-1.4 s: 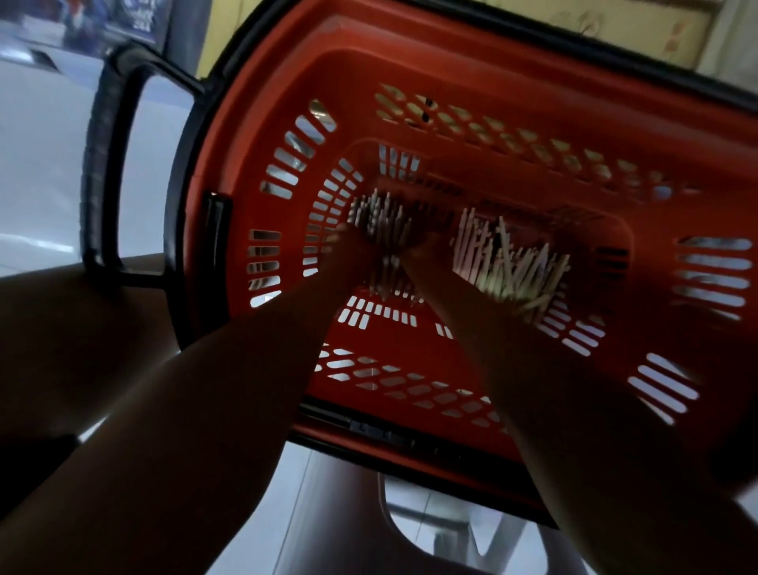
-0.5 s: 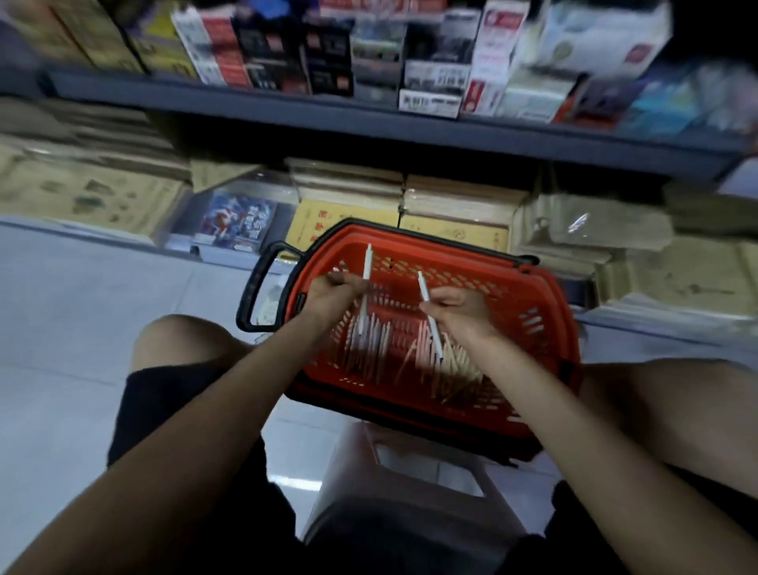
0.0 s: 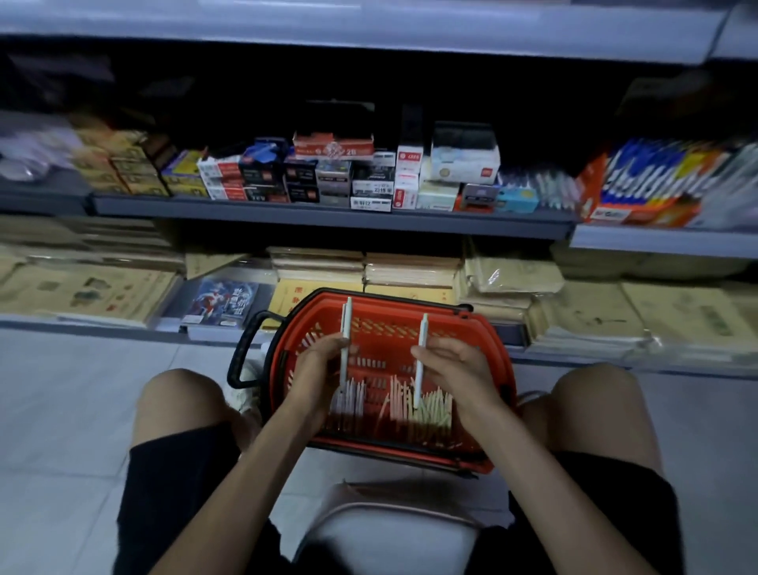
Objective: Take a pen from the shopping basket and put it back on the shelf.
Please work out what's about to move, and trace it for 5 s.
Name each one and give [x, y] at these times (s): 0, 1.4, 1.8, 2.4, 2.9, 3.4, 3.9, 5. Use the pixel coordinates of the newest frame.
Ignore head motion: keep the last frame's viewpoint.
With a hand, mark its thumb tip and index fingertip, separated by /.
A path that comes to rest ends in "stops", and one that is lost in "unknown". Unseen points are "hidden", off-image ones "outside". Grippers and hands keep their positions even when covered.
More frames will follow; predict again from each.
white retractable pen: [345, 344] [359, 306] [346, 163] outside outside outside outside outside
white retractable pen: [420, 360] [421, 310] [417, 100] outside outside outside outside outside
left hand: [348, 342]/[358, 345] [363, 313]/[360, 306] [356, 175]/[347, 163] outside outside outside outside outside
right hand: [411, 350]/[419, 344] [397, 298]/[397, 297] [351, 99]/[360, 96] outside outside outside outside outside

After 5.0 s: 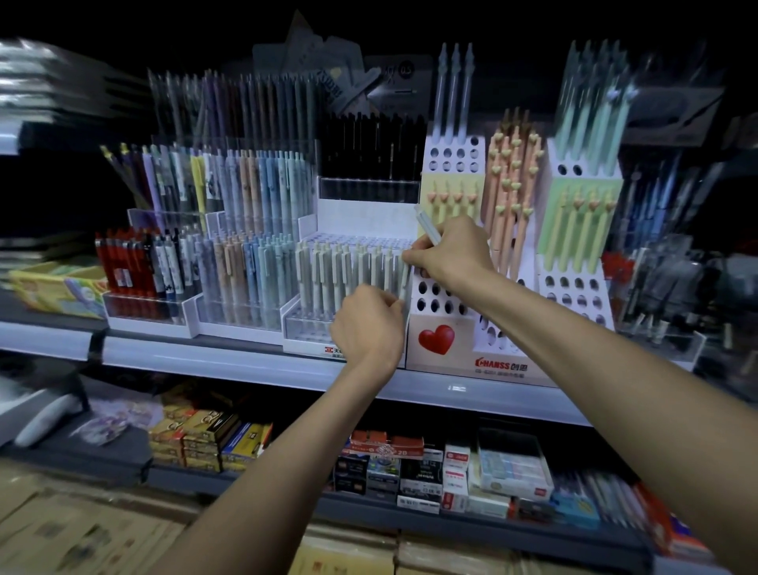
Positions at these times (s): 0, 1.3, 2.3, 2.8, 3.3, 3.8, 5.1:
white retractable pen: [434, 237] [427, 245] [324, 331] [292, 265] [298, 277] stops
left hand: [395, 301]/[401, 312] [384, 308]/[387, 316] [324, 342]/[321, 335] [300, 267]/[295, 267] [300, 281]/[297, 285] [297, 289]/[298, 297] [286, 295]/[275, 328]
right hand: [411, 254]/[424, 259] [380, 257]/[415, 253] [322, 272]/[333, 275] [281, 217]/[292, 221] [288, 240]/[298, 244] stops

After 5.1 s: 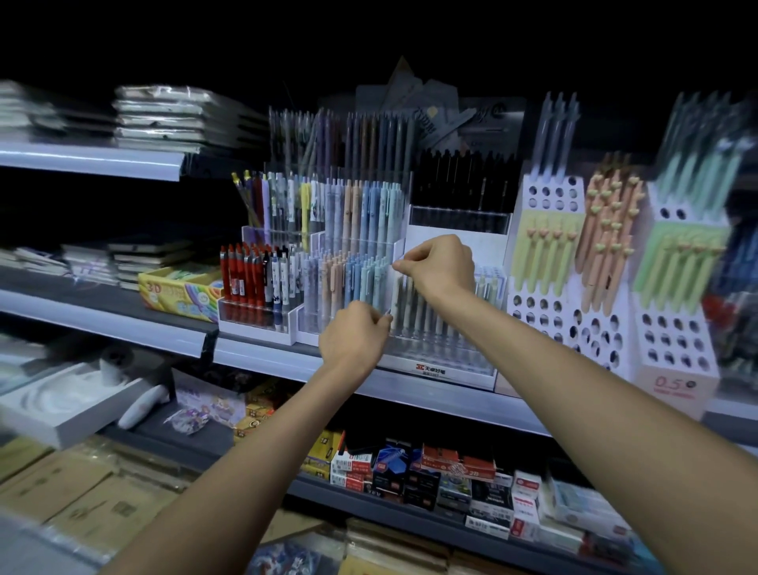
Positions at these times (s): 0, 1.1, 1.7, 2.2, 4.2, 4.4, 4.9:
left hand: [386, 313]/[375, 343] [586, 499]/[537, 398] outside/[575, 571] outside outside outside outside
right hand: [396, 263]/[405, 271] [658, 508]/[686, 403] outside outside outside outside outside

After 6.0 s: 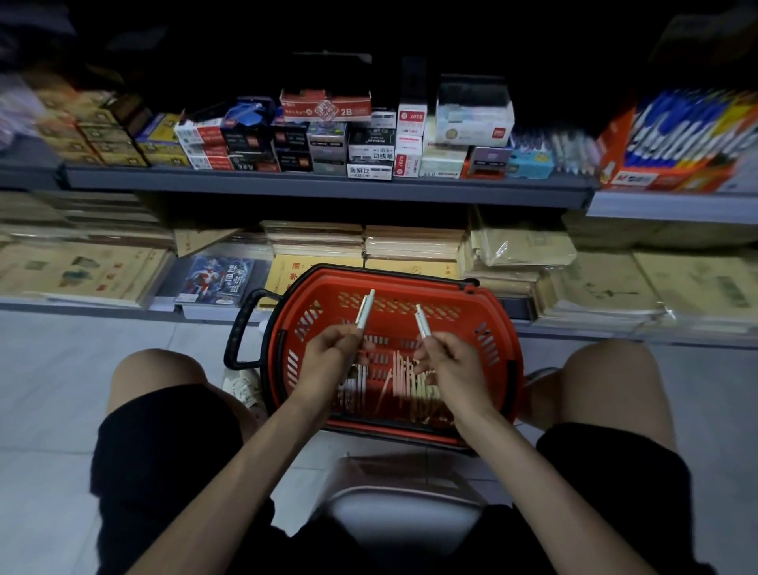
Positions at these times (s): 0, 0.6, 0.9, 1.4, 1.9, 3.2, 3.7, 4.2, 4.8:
white retractable pen: [359, 326] [370, 333] [366, 328] [328, 282] [288, 184] outside outside outside outside
white retractable pen: [428, 338] [431, 355] [439, 354] [379, 246] [358, 101] outside outside outside outside
left hand: [356, 334]/[364, 337] [361, 336]/[380, 338] [366, 332]/[370, 331] [336, 286]/[332, 286] [290, 198]/[288, 188] outside outside outside outside
right hand: [430, 340]/[417, 343] [428, 342]/[415, 344] [427, 345]/[424, 339] [331, 252]/[340, 242] [295, 133]/[308, 120] outside outside outside outside

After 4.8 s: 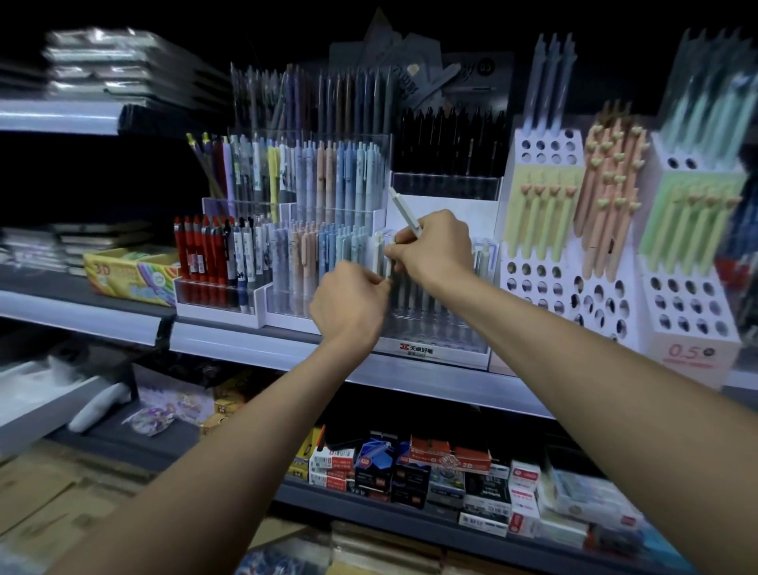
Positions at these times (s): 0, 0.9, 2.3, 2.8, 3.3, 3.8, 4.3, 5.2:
white retractable pen: [411, 223] [414, 226] [417, 306] [405, 242] [403, 264] [400, 275] [401, 279] hidden
left hand: [388, 272]/[383, 286] [386, 282]/[379, 301] [416, 319]/[411, 313] [408, 254]/[405, 263] [404, 274]/[399, 288] [399, 286]/[393, 298] [398, 298]/[391, 315] [426, 362]/[386, 288]
right hand: [387, 247]/[398, 248] [382, 247]/[403, 250] [422, 254]/[425, 258] [407, 206]/[409, 208] [407, 235]/[412, 231] [397, 247]/[405, 245] [402, 254]/[407, 253] [444, 377]/[481, 274]

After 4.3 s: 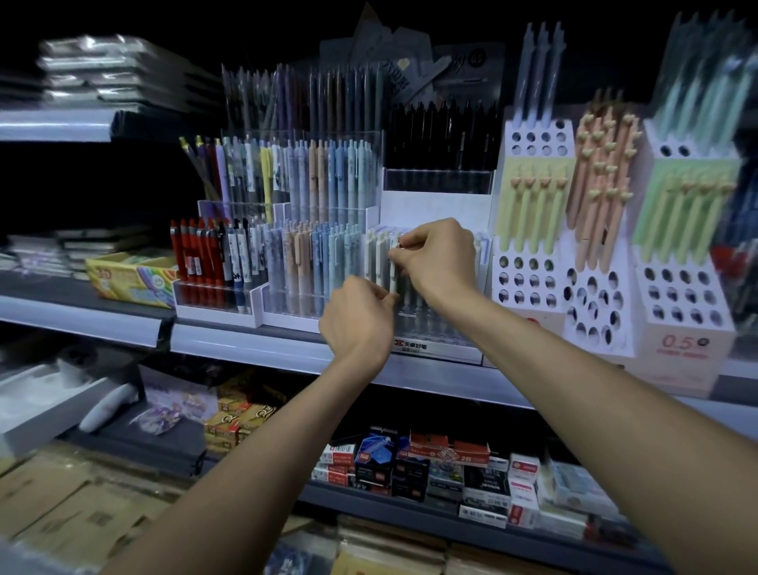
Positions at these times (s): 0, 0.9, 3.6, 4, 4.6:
left hand: [392, 294]/[384, 312] [414, 358]/[375, 286] unknown
right hand: [394, 251]/[398, 250] [431, 373]/[470, 269] unknown

